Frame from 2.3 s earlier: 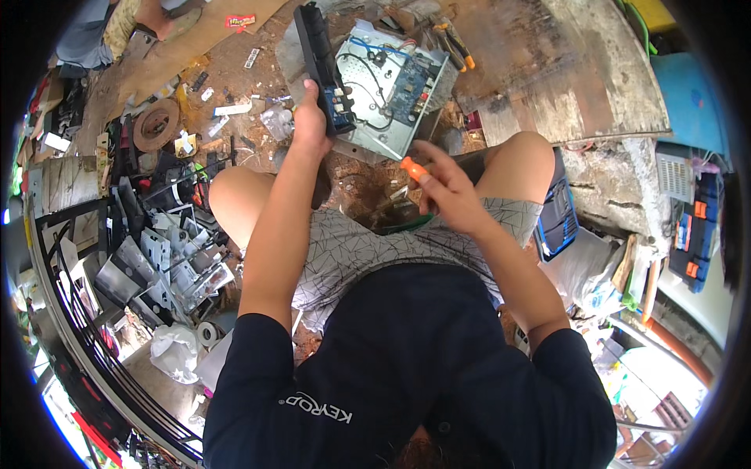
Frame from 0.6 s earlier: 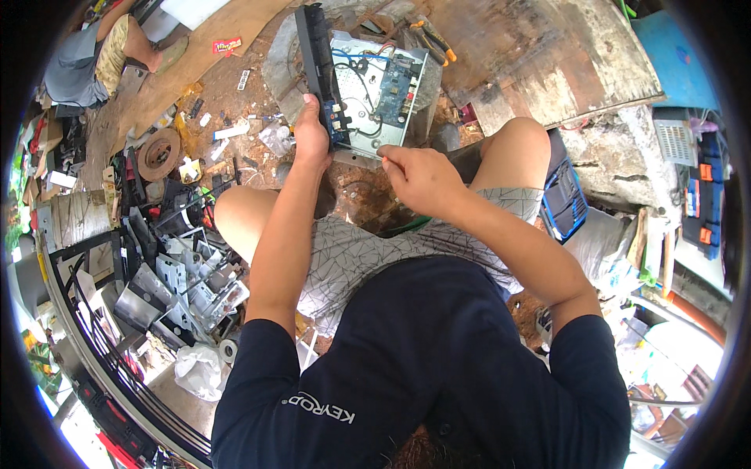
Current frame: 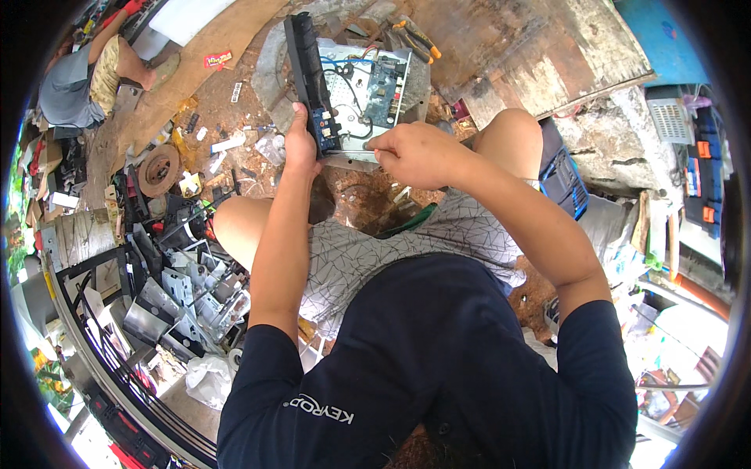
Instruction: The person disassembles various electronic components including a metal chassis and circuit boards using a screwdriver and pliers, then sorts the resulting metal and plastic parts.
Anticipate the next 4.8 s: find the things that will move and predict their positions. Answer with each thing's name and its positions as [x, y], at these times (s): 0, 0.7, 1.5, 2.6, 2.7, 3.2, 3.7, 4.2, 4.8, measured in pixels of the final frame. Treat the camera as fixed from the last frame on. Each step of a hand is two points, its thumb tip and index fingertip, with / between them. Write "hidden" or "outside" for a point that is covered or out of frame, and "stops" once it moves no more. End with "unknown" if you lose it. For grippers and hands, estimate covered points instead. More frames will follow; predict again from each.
black plastic front panel: [309, 82] [306, 83] [304, 83] [298, 89] [298, 89] [292, 98] stops
orange-handled screwdriver: [375, 151] [373, 151] [374, 166] [373, 157] [372, 157] [353, 152] [383, 145] [382, 154] [382, 166]
left hand: [296, 103]/[328, 100] [293, 103]/[324, 104] [295, 105]/[322, 105] [285, 108]/[321, 99] [286, 107]/[321, 99] [276, 107]/[316, 103] stops
right hand: [382, 154]/[374, 150] [381, 156]/[372, 151] [381, 175]/[376, 163] [386, 163]/[376, 154] [385, 163]/[375, 155] [375, 161]/[370, 159] [396, 158]/[386, 145] [395, 163]/[387, 154] [386, 173]/[385, 164]

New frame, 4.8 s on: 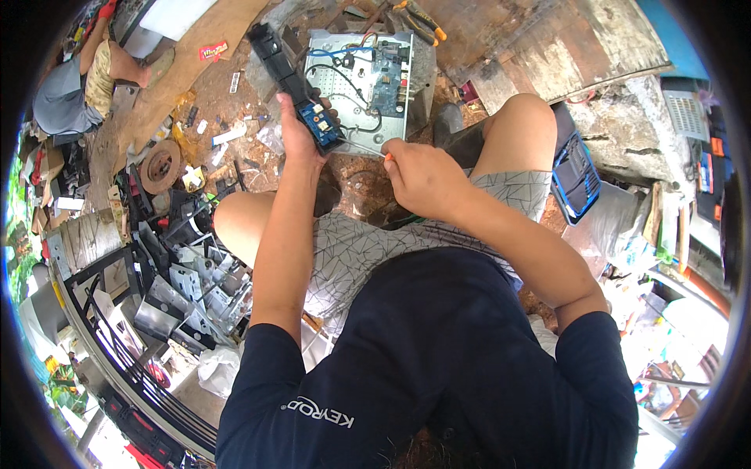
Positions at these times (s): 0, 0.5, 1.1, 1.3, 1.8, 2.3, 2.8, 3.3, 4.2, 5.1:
black plastic front panel: [292, 86] [298, 86] [299, 85] [278, 88] [235, 112] [221, 117] [224, 234] [196, 247] hidden hidden
orange-handled screwdriver: [386, 157] [384, 154] [386, 93] [361, 89] [423, 94] [386, 78] [492, 102] [481, 107] hidden hidden
small blue circuit board: [319, 123] [331, 114] [328, 91] [332, 87] [394, 87] [341, 107] [295, 127] stops
left hand: [274, 98]/[314, 92] [279, 94]/[323, 90] [281, 94]/[320, 89] [271, 99]/[294, 102] [226, 116]/[255, 106] [224, 112]/[242, 107] [234, 236]/[239, 232] [199, 249]/[204, 250] [608, 319]/[631, 306] [380, 133]/[364, 119]
right hand: [390, 165]/[390, 155] [386, 161]/[384, 142] [364, 101]/[380, 81] [344, 97]/[361, 78] [399, 97]/[410, 92] [364, 83]/[379, 74] [484, 96]/[483, 88] [469, 97]/[469, 93] [558, 183]/[554, 181] [555, 84]/[576, 93]

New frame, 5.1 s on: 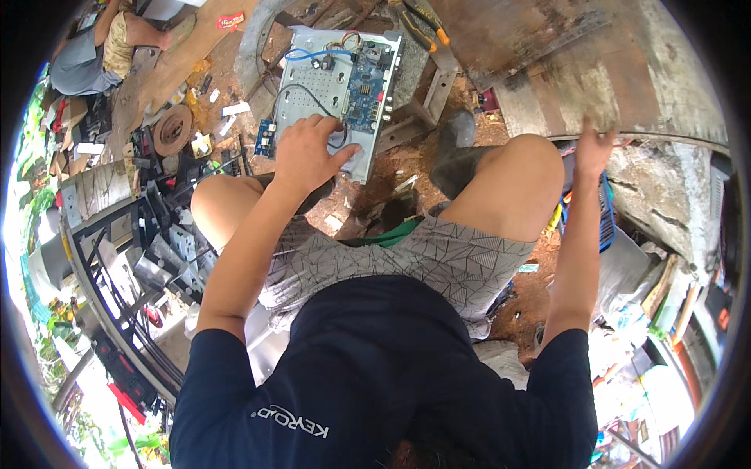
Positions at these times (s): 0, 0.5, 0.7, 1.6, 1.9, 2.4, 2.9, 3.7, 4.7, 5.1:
metal chassis with main board: [333, 98] [333, 98] [333, 98] [333, 98] [349, 104] [349, 106] [354, 95] stops
small blue circuit board: [265, 137] [265, 137] [265, 137] [283, 119] [297, 133] hidden hidden hidden hidden hidden
yellow and black pliers: [419, 21] [419, 21] [420, 9] [359, 204] [382, 216] [384, 208] [378, 197] [365, 189] stops
left hand: [351, 149]/[336, 131] [314, 148]/[312, 134] [316, 145]/[314, 134] [291, 125]/[272, 113] [302, 140]/[291, 133] [333, 154]/[310, 127] [342, 150]/[337, 145] stops
right hand: [586, 117]/[610, 133] [436, 24]/outside [433, 23]/[449, 2] [371, 227]/[384, 199] [382, 230]/[394, 198] [378, 223]/[389, 198] [380, 212]/[380, 182] [368, 194]/[369, 178] [372, 186]/[368, 176] [375, 189]/[369, 179]

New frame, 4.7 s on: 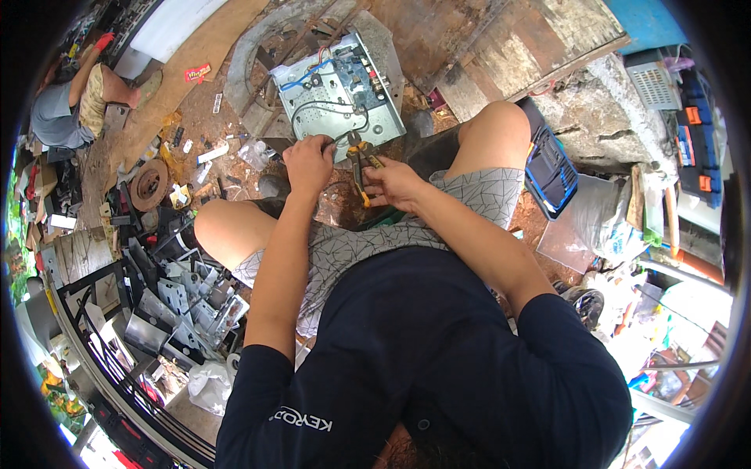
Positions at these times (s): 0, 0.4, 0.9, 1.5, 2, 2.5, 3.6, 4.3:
right hand: [366, 169]/[359, 165] [369, 171]/[360, 167] [368, 175]/[368, 167] [367, 171]/[364, 165] [370, 154]/[352, 173] [368, 151]/[353, 172] [364, 170]/[364, 175] [366, 161]/[360, 172]

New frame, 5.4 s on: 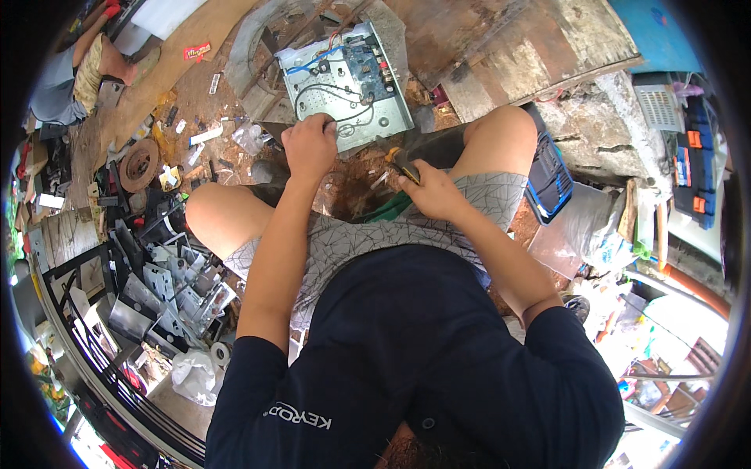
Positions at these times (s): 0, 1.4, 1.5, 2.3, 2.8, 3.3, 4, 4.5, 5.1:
orange-handled screwdriver: hidden hidden hidden hidden [523, 157] [525, 159] [567, 154] [447, 38] [436, 50]
yellow and black pliers: [402, 165] [379, 173] [381, 171] [552, 140] [514, 151] [521, 140] stops
left hand: [333, 125]/[327, 122] [348, 156]/[349, 149] [347, 152]/[347, 143] [351, 130]/[341, 108] [314, 129]/[307, 114] [348, 129]/[337, 83] [328, 82]/[315, 55] [361, 81]/[349, 54] [339, 75]/[326, 51]
right hand: [399, 179]/[406, 176] [389, 190]/[391, 169] [391, 189]/[393, 169] [528, 153]/[531, 146] [497, 158]/[511, 166] [518, 160]/[529, 154] [571, 156]/[566, 150] [460, 41]/[457, 31] [458, 52]/[455, 44]

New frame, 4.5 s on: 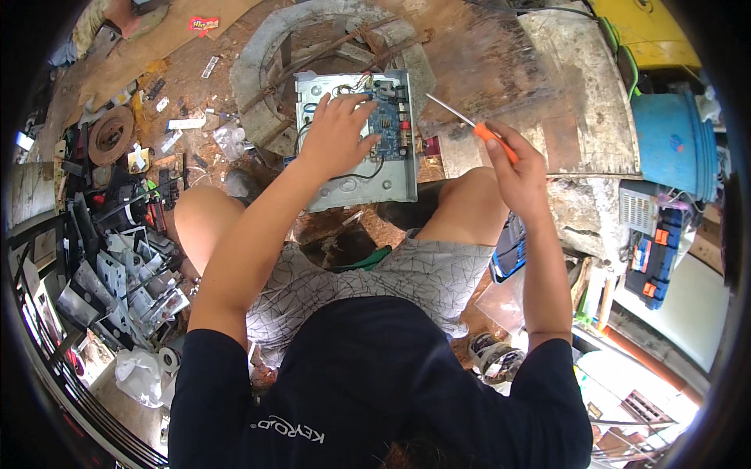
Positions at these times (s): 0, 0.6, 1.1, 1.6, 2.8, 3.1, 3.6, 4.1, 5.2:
orange-handled screwdriver: [481, 130] [467, 140] [515, 255] [502, 226] hidden hidden hidden hidden hidden
metal chassis with main board: [356, 141] [356, 141] [352, 137] [350, 139] [346, 144] [346, 152] [355, 136] [373, 133] [372, 143]
yellow and black pliers: [496, 207] [496, 207] [496, 207] [496, 207] [516, 238] [553, 229] [485, 160] [522, 159] [471, 147]
left hand: [375, 137]/[372, 104] [354, 123]/[349, 91] [357, 139]/[348, 112] [393, 132]/[364, 120] [367, 174]/[346, 135] [357, 181]/[341, 137] [327, 163]/[324, 118] [349, 161]/[351, 110] [357, 176]/[349, 120]
right hand: [494, 139]/[492, 123] [488, 150]/[485, 137] [510, 253]/[509, 248] [497, 225]/[501, 230] [523, 237]/[521, 233] [534, 239]/[540, 215] [489, 175]/[492, 135] [509, 166]/[521, 135] [474, 169]/[487, 133]

